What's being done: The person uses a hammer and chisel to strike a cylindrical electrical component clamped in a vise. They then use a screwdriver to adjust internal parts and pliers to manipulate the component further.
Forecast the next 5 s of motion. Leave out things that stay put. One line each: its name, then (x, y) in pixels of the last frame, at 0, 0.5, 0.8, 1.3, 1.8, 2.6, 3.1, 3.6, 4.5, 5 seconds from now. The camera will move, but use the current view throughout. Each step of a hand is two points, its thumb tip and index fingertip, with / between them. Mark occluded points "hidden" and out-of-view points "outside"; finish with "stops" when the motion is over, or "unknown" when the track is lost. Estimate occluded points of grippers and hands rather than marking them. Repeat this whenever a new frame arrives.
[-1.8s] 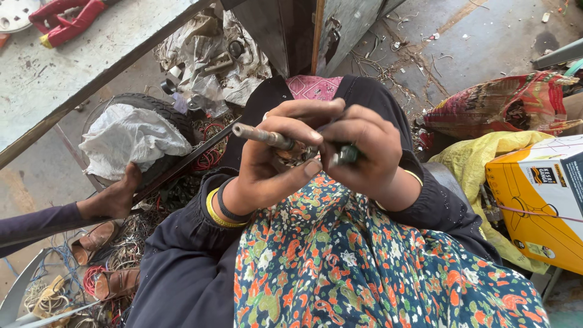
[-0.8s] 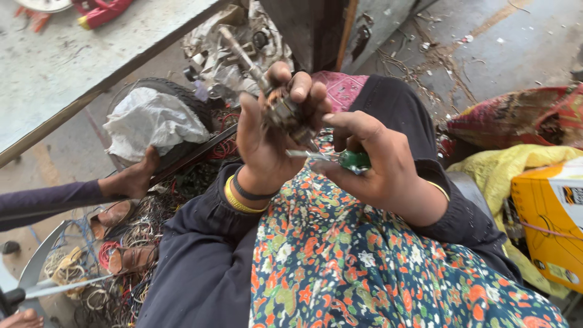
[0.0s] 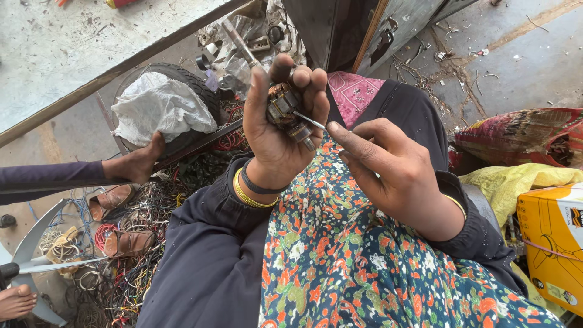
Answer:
metal motor armature with shaft: (281, 102) (279, 111) (277, 120) (281, 134) (285, 95) (289, 102) (285, 117) (288, 117) (294, 99) (299, 99)
green-handled screwdriver: (326, 129) (320, 136) (313, 143) (332, 169) (322, 130) (321, 132) (318, 139) (329, 157) (330, 122) (326, 122)
left hand: (254, 73)/(284, 68) (270, 97)/(275, 74) (262, 109)/(270, 89) (251, 126)/(277, 107) (240, 72)/(282, 70) (257, 76)/(290, 84) (260, 97)/(285, 104) (258, 95)/(285, 108) (277, 80)/(294, 64) (276, 77)/(301, 80)
right hand: (344, 155)/(332, 126) (349, 165)/(331, 133) (343, 175)/(325, 143) (354, 178)/(329, 157) (343, 158)/(333, 131) (345, 162)/(333, 132) (344, 166)/(328, 140) (341, 170)/(329, 145) (347, 152)/(339, 124) (345, 151)/(337, 125)

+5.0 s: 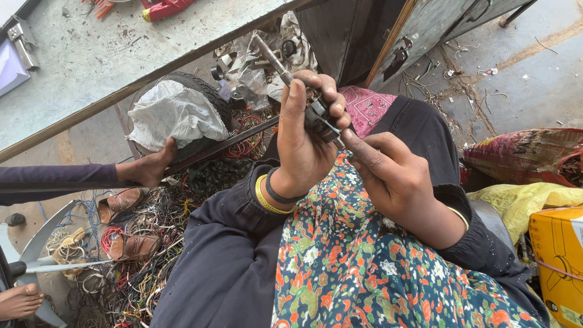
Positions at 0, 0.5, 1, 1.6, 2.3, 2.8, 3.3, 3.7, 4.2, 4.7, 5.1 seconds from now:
metal motor armature with shaft: (312, 108) (323, 118) (316, 112) (313, 92) (301, 105) (306, 102) (316, 107) (317, 143) (308, 141) (326, 82) (319, 91)
green-handled screwdriver: (336, 131) (355, 156) (343, 131) (355, 135) (330, 135) (336, 133) (344, 130) (371, 163) (363, 174) (352, 122) (350, 120)
left hand: (291, 86)/(314, 90) (290, 101)/(328, 98) (279, 92)/(317, 94) (288, 81)/(305, 58) (266, 86)/(300, 85) (276, 90)/(300, 84) (325, 115)/(301, 112) (342, 158)/(308, 150) (342, 148)/(315, 127) (301, 80)/(318, 41) (304, 75)/(315, 67)
right hand: (353, 160)/(347, 135) (370, 163)/(352, 142) (354, 156)/(351, 132) (362, 152)/(358, 123) (350, 164)/(340, 140) (352, 160)/(343, 135) (358, 160)/(351, 133) (366, 170)/(356, 160) (373, 184)/(355, 155) (362, 154)/(362, 122) (360, 153)/(359, 120)

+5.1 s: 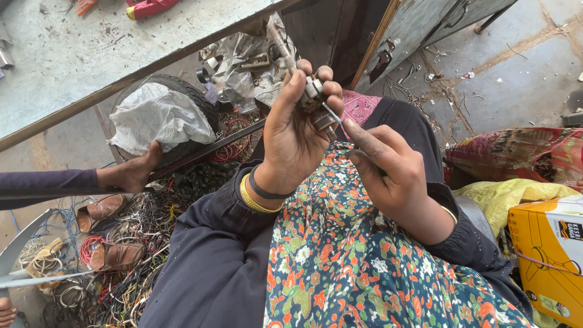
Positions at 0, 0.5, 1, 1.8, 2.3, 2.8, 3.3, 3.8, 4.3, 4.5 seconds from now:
metal motor armature with shaft: (309, 92) (304, 97) (303, 105) (292, 120) (298, 115) (302, 104) (308, 101) (248, 95) (287, 127) (304, 121)
green-handled screwdriver: (340, 121) (330, 124) (325, 131) (314, 141) (338, 159) (337, 155) (335, 124) (324, 120) (337, 163) (345, 148)
left hand: (294, 76)/(306, 69) (292, 78)/(300, 83) (283, 82)/(300, 82) (270, 105)/(288, 106) (272, 103)/(299, 98) (270, 85)/(308, 79) (299, 70)/(317, 66) (209, 60)/(228, 57) (265, 104)/(301, 86) (282, 104)/(317, 91)
right hand: (350, 154)/(349, 122) (348, 156)/(340, 128) (350, 163)/(335, 133) (330, 171)/(322, 141) (354, 162)/(333, 140) (350, 157)/(328, 135) (342, 148)/(334, 120) (348, 155)/(354, 109) (335, 170)/(336, 134) (348, 158)/(344, 142)

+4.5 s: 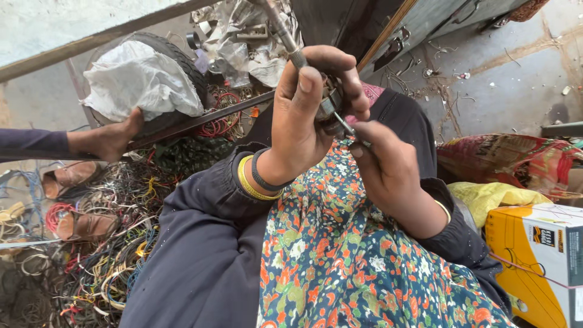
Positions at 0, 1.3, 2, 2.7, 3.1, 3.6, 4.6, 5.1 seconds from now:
metal motor armature with shaft: (323, 98) (325, 75) (321, 73) (323, 80) (328, 74) (336, 53) (331, 82) (324, 87)
green-handled screwdriver: (353, 135) (379, 134) (344, 109) (353, 129) (363, 134) (372, 108) (356, 123) (358, 141)
left hand: (303, 75)/(342, 66) (314, 42)/(337, 32) (311, 49)/(321, 51) (318, 59)/(326, 64) (301, 49)/(333, 58) (306, 41)/(332, 14) (322, 65)/(332, 62) (311, 75)/(317, 69)
right hand: (355, 145)/(353, 127) (368, 143)/(377, 108) (356, 139)/(354, 111) (353, 150)/(354, 119) (358, 146)/(355, 117) (373, 142)/(379, 109) (368, 151)/(364, 119) (356, 155)/(353, 126)

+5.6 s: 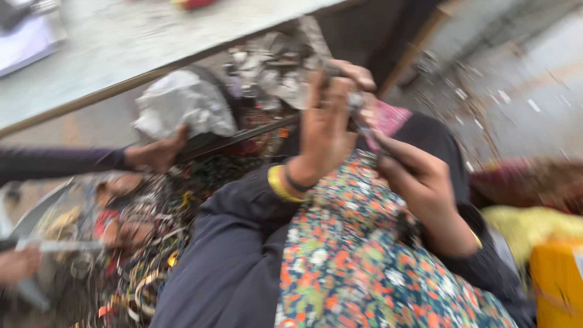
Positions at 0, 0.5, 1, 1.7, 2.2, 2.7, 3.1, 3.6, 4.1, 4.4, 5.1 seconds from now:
metal motor armature with shaft: (339, 91) (331, 87) (362, 124) (387, 146) (388, 137) (389, 149) (389, 144) (394, 135) (407, 142) (408, 146) (393, 135)
green-handled screwdriver: (375, 146) (411, 160) (424, 160) (408, 154) (385, 162) (404, 163) (384, 168) (430, 160) (449, 155) (453, 154) (447, 151)
left hand: (343, 86)/(351, 81) (353, 98)/(348, 63) (397, 164)/(400, 96) (402, 196)/(425, 113) (411, 187)/(421, 109) (405, 203)/(429, 124) (411, 191)/(426, 112) (413, 189)/(422, 102) (415, 172)/(438, 122) (416, 175)/(440, 126) (412, 164)/(416, 100)
right hand: (382, 164)/(377, 136) (398, 165)/(405, 134) (418, 164)/(421, 147) (379, 162)/(409, 141) (376, 167)/(396, 152) (375, 165)/(403, 147) (376, 166)/(391, 152) (393, 157)/(408, 147) (414, 158)/(419, 141) (416, 151)/(418, 141) (421, 148)/(422, 131)

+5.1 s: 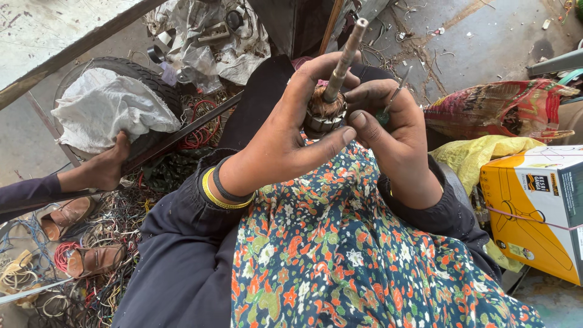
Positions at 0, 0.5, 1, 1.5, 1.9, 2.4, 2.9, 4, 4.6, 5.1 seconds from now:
metal motor armature with shaft: (326, 108) (284, 74) (209, 15) outside outside outside outside outside outside outside
green-handled screwdriver: (384, 113) (385, 98) (357, 97) (337, 45) outside outside stops
left hand: (350, 135)/(338, 65) (315, 102)/(282, 19) (230, 65)/outside outside outside outside (92, 1)/outside outside outside outside
right hand: (358, 115)/(357, 96) (365, 113)/(376, 77) (349, 106)/(349, 66) (338, 59)/(336, 23) outside outside outside outside outside outside

